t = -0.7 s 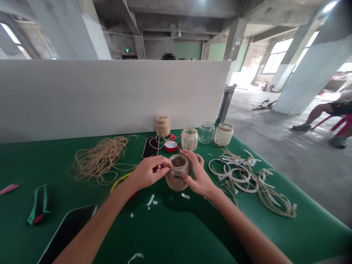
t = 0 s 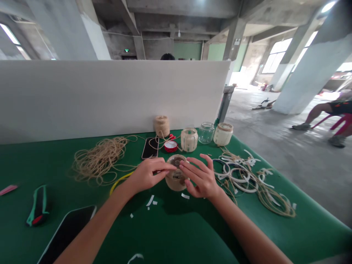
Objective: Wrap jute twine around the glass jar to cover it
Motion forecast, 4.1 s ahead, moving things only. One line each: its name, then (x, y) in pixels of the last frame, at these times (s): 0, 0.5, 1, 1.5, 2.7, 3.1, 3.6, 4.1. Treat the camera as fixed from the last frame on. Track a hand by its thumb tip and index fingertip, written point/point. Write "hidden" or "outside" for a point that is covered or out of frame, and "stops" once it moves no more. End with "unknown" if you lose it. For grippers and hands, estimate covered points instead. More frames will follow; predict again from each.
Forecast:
left hand: (169, 170)/(177, 169) (168, 170)/(176, 169) (169, 169)/(176, 170) (168, 171)/(174, 158) (168, 170)/(177, 168) (168, 169)/(173, 162) (170, 169)/(172, 168) (170, 169)/(172, 168)
right hand: (187, 180)/(177, 168) (186, 177)/(178, 170) (185, 177)/(181, 161) (179, 177)/(188, 150) (186, 176)/(178, 163) (188, 176)/(179, 164) (187, 176)/(179, 162) (178, 176)/(189, 151)

